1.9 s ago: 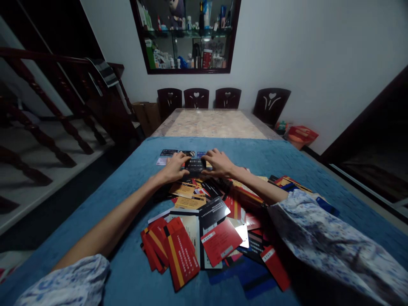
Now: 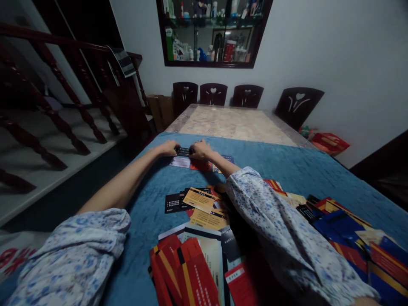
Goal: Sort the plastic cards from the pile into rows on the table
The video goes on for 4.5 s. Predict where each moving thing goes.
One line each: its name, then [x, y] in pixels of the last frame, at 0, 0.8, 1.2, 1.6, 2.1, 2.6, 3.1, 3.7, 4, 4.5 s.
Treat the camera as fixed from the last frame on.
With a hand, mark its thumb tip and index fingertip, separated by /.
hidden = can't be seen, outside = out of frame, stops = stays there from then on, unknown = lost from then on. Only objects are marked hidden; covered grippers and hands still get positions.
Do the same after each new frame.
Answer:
yellow card: [200, 200] [200, 200] [200, 200] [200, 200] [200, 200] [196, 198] [197, 199] [194, 193] [194, 191] [196, 193]
left hand: [174, 155]/[180, 152] [174, 155]/[179, 154] [171, 154]/[177, 146] [176, 161]/[181, 157] [179, 179]/[187, 174] [189, 200]/[194, 191] [191, 205]/[196, 196] [182, 194]/[190, 187] [181, 193]/[190, 184] [183, 193]/[189, 192]
right hand: [191, 157]/[191, 153] [192, 156]/[189, 152] [195, 153]/[192, 148] [208, 153]/[203, 151] [212, 174]/[207, 171] [202, 204]/[202, 193] [200, 215]/[199, 196] [208, 194]/[201, 192] [209, 194]/[201, 188] [209, 195]/[205, 195]

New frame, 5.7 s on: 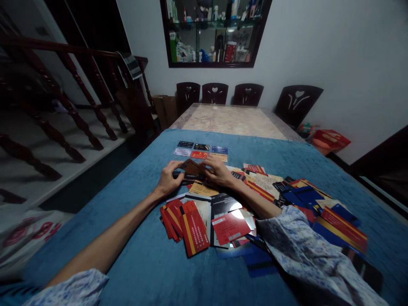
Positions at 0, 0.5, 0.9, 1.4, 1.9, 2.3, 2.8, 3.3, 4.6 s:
yellow card: [191, 167] [194, 170] [195, 170] [195, 169] [195, 168] [201, 161] [215, 155] [218, 154] [219, 156]
left hand: [182, 173]/[185, 165] [183, 173]/[188, 164] [184, 174]/[190, 166] [184, 174]/[189, 163] [186, 175]/[190, 162] [192, 167]/[197, 156] [206, 160]/[211, 150] [209, 159]/[214, 153] [210, 159]/[212, 158]
right hand: [203, 168]/[197, 169] [204, 168]/[197, 167] [204, 170]/[197, 163] [203, 172]/[197, 163] [202, 174]/[199, 161] [208, 167]/[206, 155] [222, 162]/[221, 155] stops

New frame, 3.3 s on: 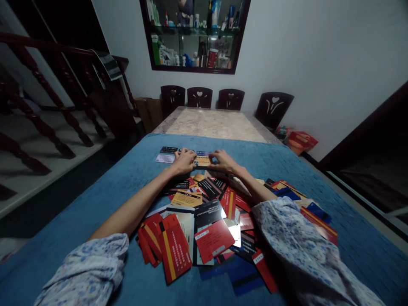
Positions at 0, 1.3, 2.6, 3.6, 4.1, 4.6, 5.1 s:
black card with white text: [210, 187] [210, 187] [210, 187] [211, 185] [209, 181] stops
left hand: [194, 166]/[198, 159] [195, 166]/[197, 165] [195, 172]/[200, 172] [208, 186]/[205, 189] [214, 191]/[205, 188] [208, 189]/[205, 191] [199, 178]/[201, 184]
right hand: [209, 166]/[209, 160] [208, 167]/[209, 162] [207, 164]/[203, 163] [219, 182]/[208, 179] [215, 184]/[214, 180] [216, 184]/[212, 179] [215, 174]/[211, 175]

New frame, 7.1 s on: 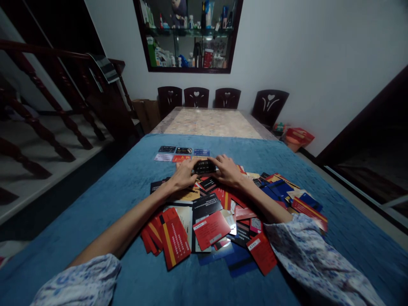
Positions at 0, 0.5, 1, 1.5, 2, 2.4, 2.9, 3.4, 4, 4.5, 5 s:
black card with white text: [204, 167] [201, 166] [191, 162] [174, 152] [168, 148] stops
left hand: [196, 174]/[202, 161] [192, 174]/[198, 161] [181, 168]/[188, 157] [166, 158]/[173, 150] [159, 153]/[166, 148] [159, 153]/[165, 149] [159, 153]/[164, 150] [158, 152]/[165, 150] [156, 153]/[162, 149] [168, 159]/[174, 156] [189, 166]/[198, 164]
right hand: [212, 173]/[206, 159] [207, 173]/[205, 160] [198, 169]/[197, 157] [180, 159]/[183, 151] [175, 153]/[175, 148] [173, 153]/[174, 148] [173, 153]/[173, 149] [174, 153]/[172, 150] [177, 151]/[174, 148] [192, 154]/[190, 156] [211, 161]/[208, 162]

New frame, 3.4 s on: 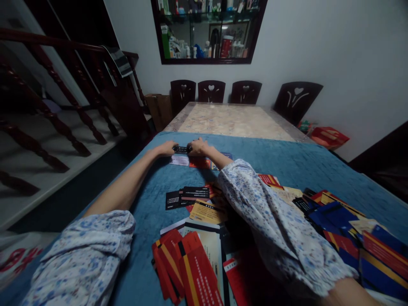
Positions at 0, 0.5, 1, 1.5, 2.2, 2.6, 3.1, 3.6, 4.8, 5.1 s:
left hand: [172, 152]/[179, 150] [170, 154]/[177, 149] [184, 163]/[191, 158] [211, 173]/[221, 170] [221, 182]/[226, 184] [223, 183]/[219, 185] [221, 182]/[216, 185] [221, 182]/[218, 184] [226, 182]/[226, 181] [225, 184]/[231, 184]
right hand: [190, 154]/[188, 151] [194, 152]/[190, 149] [214, 158]/[210, 160] [238, 168]/[233, 169] [243, 178]/[238, 178] [240, 179]/[236, 177] [242, 182]/[234, 177] [239, 181]/[232, 176] [238, 182]/[234, 180] [239, 183]/[235, 180]

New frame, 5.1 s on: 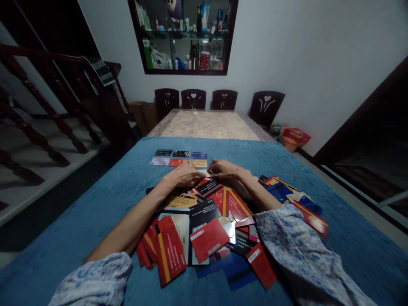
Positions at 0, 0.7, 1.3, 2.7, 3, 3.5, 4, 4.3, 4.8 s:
black and gold card: [205, 173] [204, 171] [202, 169] [203, 166] [201, 167] [197, 167] [198, 166] [199, 163] [194, 157]
left hand: [199, 179]/[205, 179] [193, 170]/[198, 172] [192, 167]/[198, 167] [197, 166]/[200, 163] [192, 167]/[194, 167] [189, 171]/[194, 166] [189, 170]/[197, 161] [190, 170]/[197, 158] [185, 163]/[190, 151]
right hand: [211, 177]/[208, 176] [208, 169]/[208, 172] [211, 172]/[211, 174] [205, 162]/[202, 160] [204, 166]/[200, 163] [207, 170]/[201, 164] [208, 173]/[201, 160] [209, 171]/[202, 157] [201, 164]/[199, 152]

